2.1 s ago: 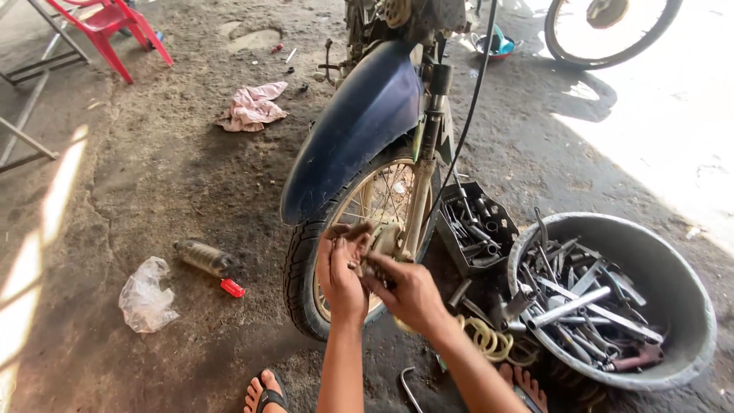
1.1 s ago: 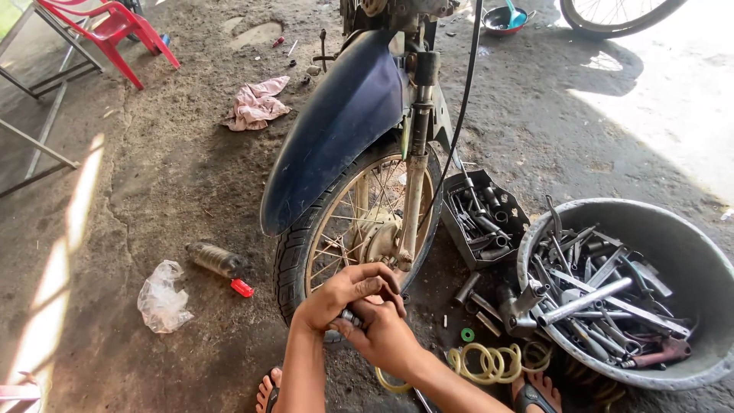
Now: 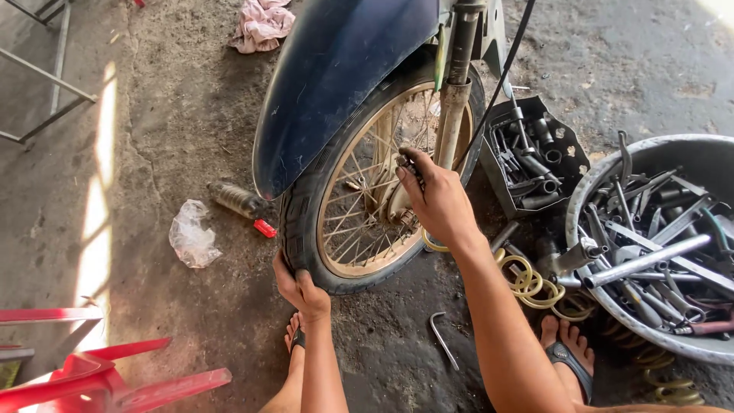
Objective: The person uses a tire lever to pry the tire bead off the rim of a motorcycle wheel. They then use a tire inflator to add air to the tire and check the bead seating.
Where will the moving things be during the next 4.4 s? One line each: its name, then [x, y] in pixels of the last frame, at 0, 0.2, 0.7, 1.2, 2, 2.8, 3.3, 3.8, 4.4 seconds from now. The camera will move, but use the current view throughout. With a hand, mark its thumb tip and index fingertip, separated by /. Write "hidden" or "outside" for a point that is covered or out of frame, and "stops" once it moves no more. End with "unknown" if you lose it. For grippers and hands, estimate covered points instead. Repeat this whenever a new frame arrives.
coiled yellow air hose with metal inflator nozzle: [522, 279] [518, 279] [503, 268] [485, 261] [488, 263] [478, 263] stops
left hand: [299, 265]/[290, 246] [319, 270]/[306, 253] [318, 268]/[304, 263] [323, 281]/[314, 271] [320, 273]/[306, 269] stops
right hand: [399, 171]/[404, 154] [400, 167]/[403, 150] [416, 124]/[413, 139] [409, 127]/[404, 136] [410, 121]/[406, 129] [403, 121]/[397, 137] stops

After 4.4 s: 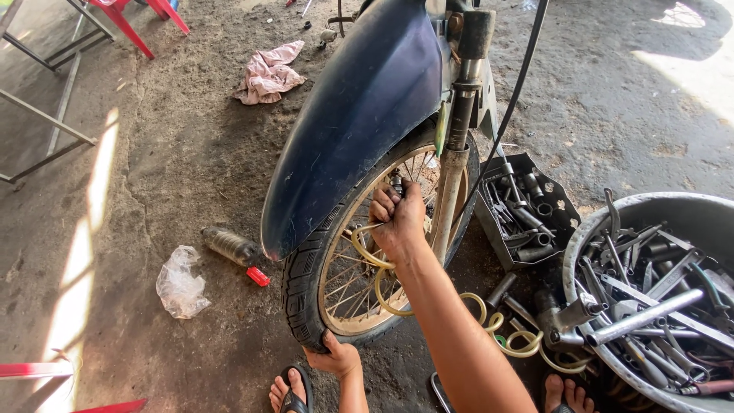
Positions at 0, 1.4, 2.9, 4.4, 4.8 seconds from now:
coiled yellow air hose with metal inflator nozzle: [484, 318] [488, 316] [495, 320] [525, 353] [525, 353]
spoked motorcycle front wheel with black tire: [374, 237] [378, 235] [383, 236] [404, 264] [389, 274]
left hand: [324, 331]/[309, 322] [326, 337]/[310, 326] [328, 335]/[310, 324] [357, 336]/[367, 305] [346, 332]/[354, 299]
right hand: [404, 177]/[399, 193] [397, 168]/[385, 177] [401, 171]/[393, 181] [369, 340]/[393, 287] [357, 333]/[382, 287]

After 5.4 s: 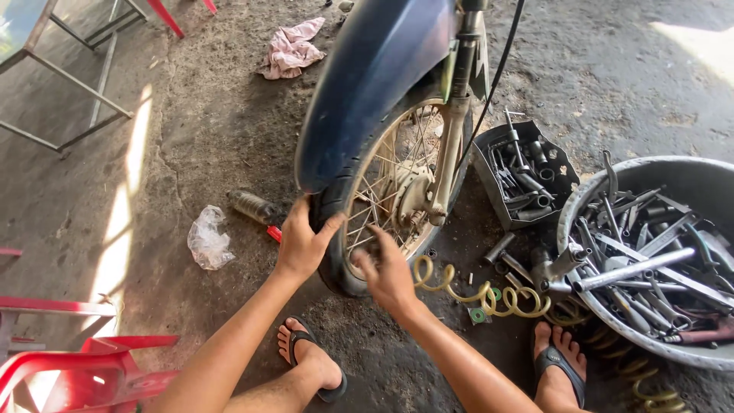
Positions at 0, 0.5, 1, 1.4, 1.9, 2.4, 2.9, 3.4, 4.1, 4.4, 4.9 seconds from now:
spoked motorcycle front wheel with black tire: [393, 189] [398, 195] [395, 193] [398, 194] [396, 195] [395, 195] [387, 196] [395, 190] [391, 192] [383, 190] [409, 188]
left hand: [344, 217]/[329, 200] [341, 230]/[318, 221] [363, 319]/[355, 313] [368, 334]/[361, 326] [312, 285]/[311, 280] [332, 217]/[307, 206] [354, 299]/[344, 295] [299, 254]/[302, 243] [360, 293]/[352, 286] [351, 300]/[341, 290] [302, 219]/[306, 205]
right hand: [357, 256]/[371, 226] [433, 210]/[450, 213] [427, 208]/[444, 208] [427, 209]/[446, 210] [426, 210]/[446, 210] [431, 208]/[450, 213] [432, 207]/[449, 206] stops

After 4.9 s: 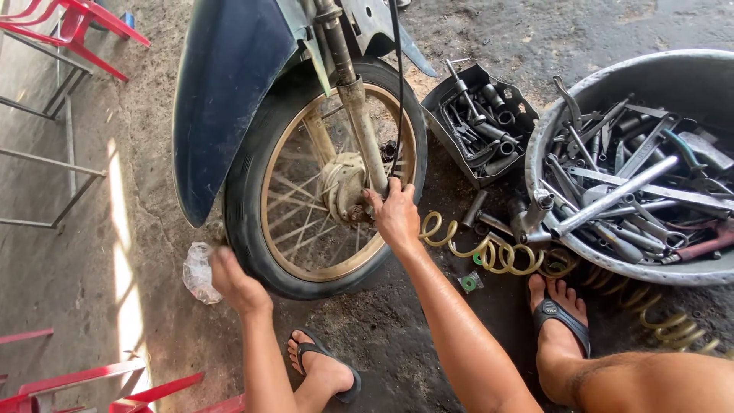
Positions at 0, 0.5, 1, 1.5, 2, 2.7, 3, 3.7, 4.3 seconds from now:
left hand: [211, 252]/[224, 231] [259, 204]/[237, 210] [281, 271]/[252, 268] [249, 235]/[202, 231] [274, 271]/[255, 266] [270, 276]/[258, 264] [277, 269]/[261, 267] [275, 267]/[262, 268] [272, 265]/[259, 266]
right hand: [366, 189]/[389, 183] [369, 189]/[391, 183] [368, 188]/[391, 181] [361, 196]/[392, 184] [359, 195]/[389, 190] [363, 194]/[394, 188] [365, 193]/[394, 191] [409, 210]/[418, 211] [407, 278]/[408, 274]

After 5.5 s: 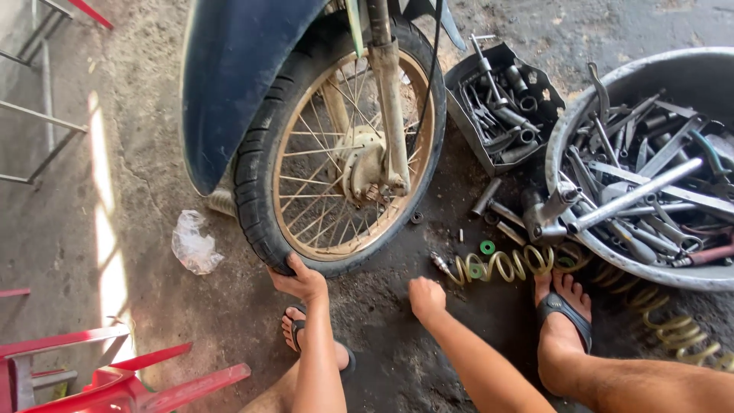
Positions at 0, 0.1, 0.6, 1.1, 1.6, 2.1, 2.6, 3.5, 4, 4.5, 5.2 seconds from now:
spoked motorcycle front wheel with black tire: [344, 155] [341, 154] [344, 151] [352, 159] [343, 160] [338, 158] [340, 157] [327, 155] [326, 158] [322, 161] [315, 164]
hooked metal tire lever: hidden [446, 311] [413, 272] [345, 191] [301, 185] [299, 183] [294, 182] [278, 187] [258, 185] [251, 192] [245, 197]
left hand: [288, 253]/[273, 247] [287, 255]/[273, 247] [296, 255]/[269, 247] [260, 164]/[236, 147] [256, 172]/[229, 151] [252, 171]/[228, 149] [255, 169]/[230, 149] [249, 171]/[236, 156] [248, 172]/[232, 154] [248, 173]/[237, 158] [243, 177]/[236, 165]
right hand: [416, 291]/[415, 296] [413, 289]/[413, 292] [412, 269]/[417, 261] [351, 180]/[342, 161] [310, 126]/[307, 136] [301, 125]/[307, 139] [301, 127]/[300, 135] [300, 124]/[305, 139] [299, 115]/[282, 126] [291, 120]/[286, 137] [288, 126]/[288, 145]

